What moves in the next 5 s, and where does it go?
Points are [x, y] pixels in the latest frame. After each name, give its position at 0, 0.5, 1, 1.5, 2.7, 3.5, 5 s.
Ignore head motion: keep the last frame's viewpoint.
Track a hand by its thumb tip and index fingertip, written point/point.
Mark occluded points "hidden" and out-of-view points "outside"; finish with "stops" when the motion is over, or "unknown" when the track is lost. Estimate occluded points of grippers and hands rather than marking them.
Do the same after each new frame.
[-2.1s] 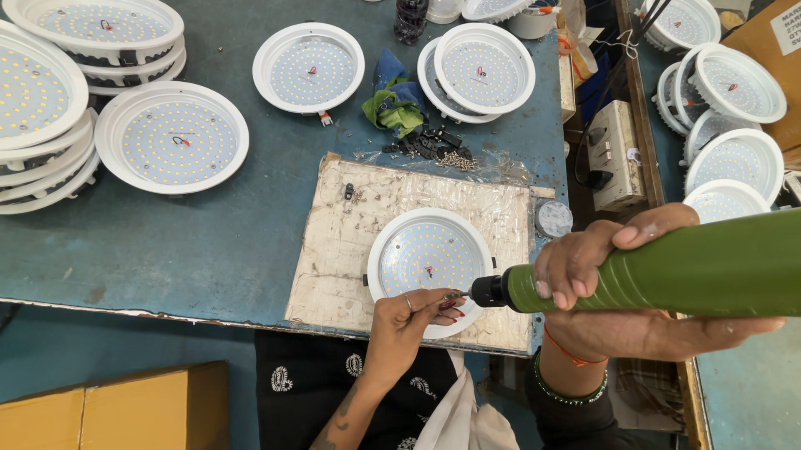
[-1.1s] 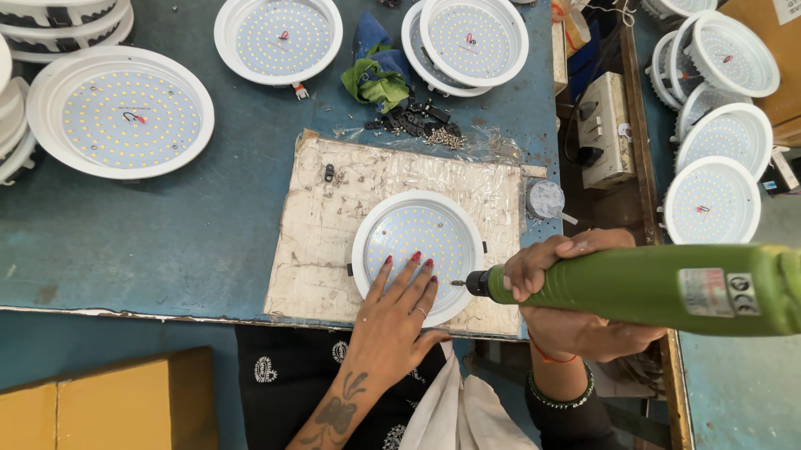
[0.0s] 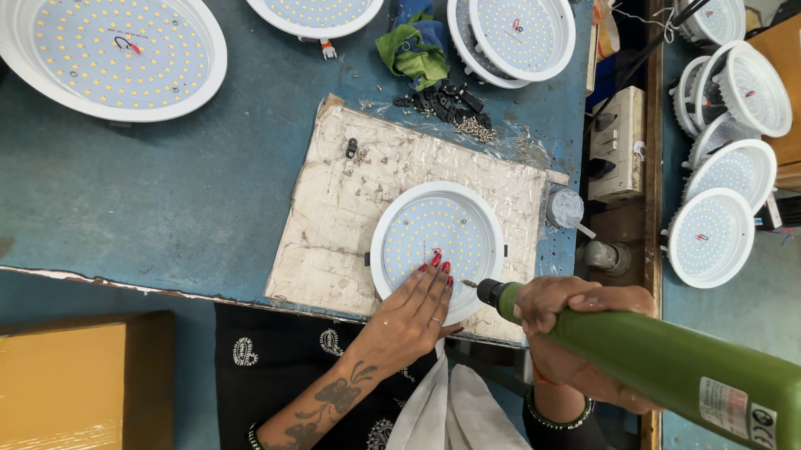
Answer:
green electric screwdriver: [645, 354] [636, 351] [704, 252] [639, 220] [588, 307] [574, 313] [566, 207]
left hand: [439, 320]/[443, 283] [452, 325]/[439, 284] [396, 228]/[394, 202] [402, 195]/[404, 182] [402, 195]/[403, 189] [400, 193]/[402, 188] [395, 188]/[399, 182]
right hand: [665, 407]/[585, 310] [656, 403]/[574, 303] [742, 306]/[640, 236] [683, 266]/[589, 205] [643, 360]/[535, 272] [607, 367]/[522, 276] [589, 262]/[517, 182]

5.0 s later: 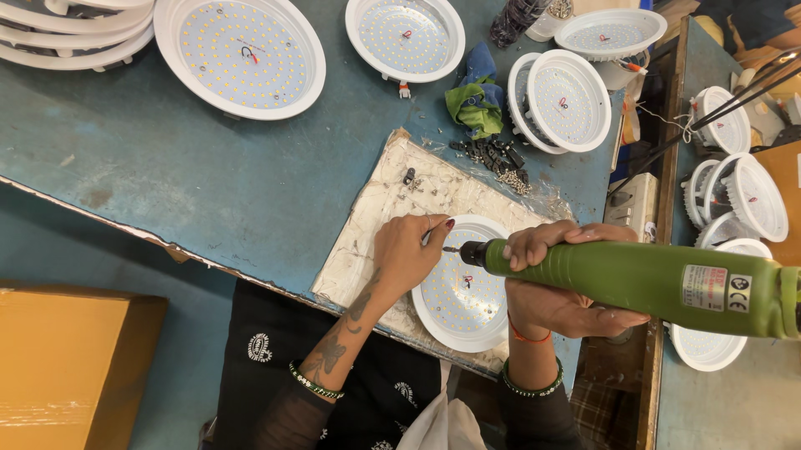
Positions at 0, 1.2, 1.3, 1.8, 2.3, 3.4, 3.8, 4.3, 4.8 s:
green electric screwdriver: [626, 276] [691, 291] [682, 288] [668, 270] [687, 271] [694, 278] [691, 281] [672, 273] [673, 264]
left hand: [448, 223]/[449, 217] [449, 229]/[448, 223] [449, 230]/[448, 222] [449, 230]/[446, 223] [450, 229]/[445, 222] [450, 229]/[448, 225] [450, 230]/[446, 225] [448, 227]/[445, 223] [447, 229]/[438, 237]
right hand: [643, 331]/[578, 243] [728, 344]/[658, 260] [719, 337]/[650, 258] [706, 320]/[634, 246] [736, 318]/[642, 252] [748, 325]/[653, 257] [745, 334]/[648, 259] [729, 321]/[629, 249] [739, 309]/[635, 243]

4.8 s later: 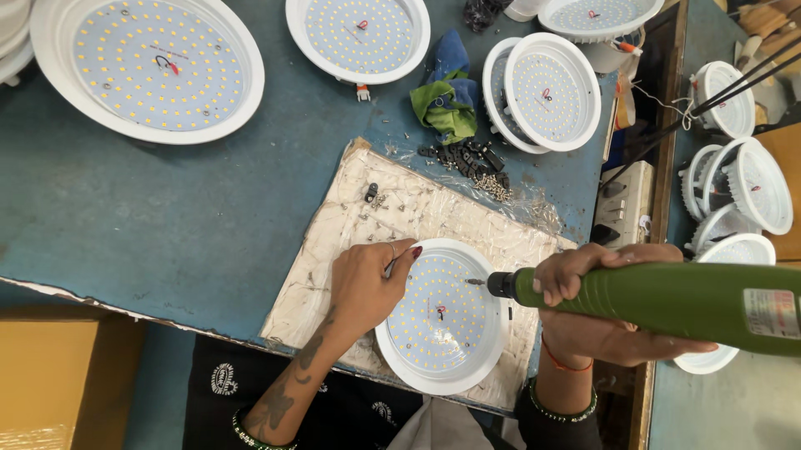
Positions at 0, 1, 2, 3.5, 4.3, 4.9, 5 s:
green electric screwdriver: [657, 297] [632, 281] [641, 265] [631, 289] [725, 338] [749, 436] [757, 433]
round white LED panel light: [442, 315] [438, 313] [441, 317] [441, 320] [439, 323] [508, 326] [486, 351]
left hand: [414, 248]/[407, 254] [409, 250]/[401, 257] [414, 254]/[410, 250] [414, 256]/[409, 253] [417, 263]/[415, 253] [459, 326]/[494, 304] [462, 358]/[503, 354]
right hand: [728, 354]/[616, 271] [693, 339]/[584, 258] [710, 310]/[590, 251] [693, 342]/[583, 263] outside/[674, 312] outside/[708, 410] outside/[712, 411]

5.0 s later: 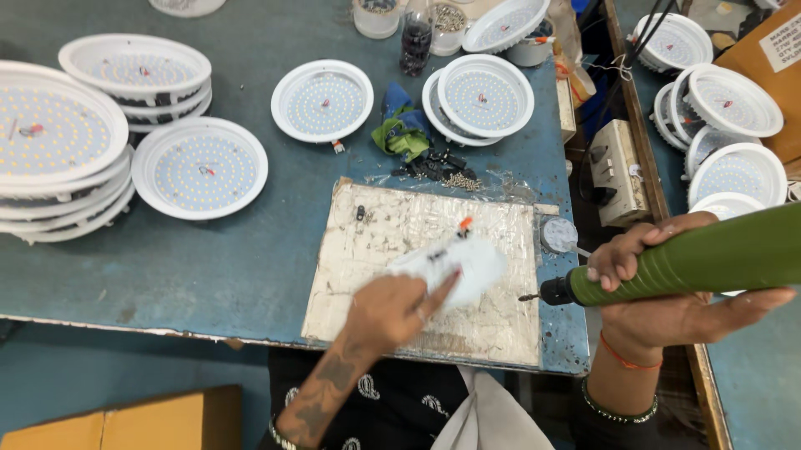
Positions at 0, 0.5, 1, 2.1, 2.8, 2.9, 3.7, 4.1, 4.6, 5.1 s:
green electric screwdriver: [695, 262] [696, 228] [580, 244] [524, 242] [591, 240] [569, 248] [537, 252] [534, 257] [570, 249] [640, 240]
round white LED panel light: [444, 271] [434, 280] [423, 280] stops
left hand: [431, 285]/[454, 267] [425, 347]/[422, 303] [434, 297]/[427, 282] [433, 293]/[428, 280] [431, 290]/[429, 279] [432, 291]/[430, 278] [431, 289]/[430, 276] [433, 290]/[430, 276] [428, 286]/[428, 277] [434, 289]/[428, 277]
right hand: [790, 309]/[658, 262] [744, 269]/[647, 225] [641, 283]/[532, 233] [585, 277]/[485, 230] [669, 283]/[547, 235] [639, 286]/[525, 238] [596, 296]/[503, 233] [587, 307]/[500, 237] [633, 290]/[528, 232] [707, 288]/[613, 211]

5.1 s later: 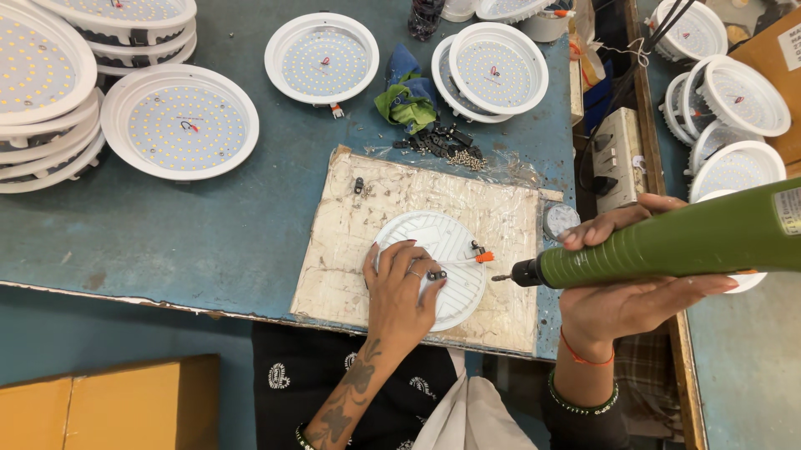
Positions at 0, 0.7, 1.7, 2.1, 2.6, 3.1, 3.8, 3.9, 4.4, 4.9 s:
green electric screwdriver: [676, 241] [704, 192] stops
left hand: [441, 284]/[435, 271] [437, 289]/[435, 269] [436, 292]/[435, 265] [436, 292]/[432, 263] [434, 289]/[432, 265] [443, 292]/[434, 269] [443, 302]/[425, 248] [444, 303]/[425, 248] [447, 304]/[429, 253] [448, 303]/[430, 257]
right hand: [741, 294]/[639, 211] [470, 283]/[467, 263] [461, 256]/[489, 227] [442, 263]/[448, 231] [450, 308]/[449, 290] [436, 350]/[451, 305] [438, 300]/[431, 287] [437, 300]/[436, 289] [457, 290]/[442, 274] [452, 283]/[446, 268]

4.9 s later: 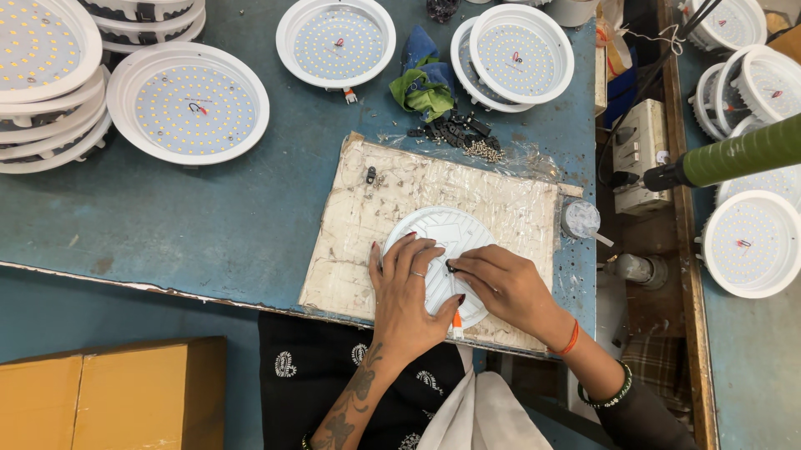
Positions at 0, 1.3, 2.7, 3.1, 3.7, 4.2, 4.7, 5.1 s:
green electric screwdriver: [747, 154] [747, 154] [597, 247] [606, 248] [599, 254] [614, 244] [636, 257] [619, 252]
round white LED panel light: [441, 267] [443, 269] [421, 266] [421, 269] [422, 269] [424, 259] stops
small black cable clamp: [451, 266] [454, 269] [433, 266] [432, 268] [433, 267] [437, 259] stops
left hand: [456, 299]/[440, 251] [443, 281]/[452, 274] [434, 281]/[439, 281] [435, 284]/[438, 283] [434, 284]/[439, 282] [435, 274]/[442, 270] stops
right hand: [462, 279]/[456, 263] [469, 278]/[471, 235] [732, 290]/[594, 243] [713, 291]/[600, 241] [726, 299]/[576, 250] [723, 289]/[583, 238] [734, 309]/[593, 249] [715, 297]/[577, 239]

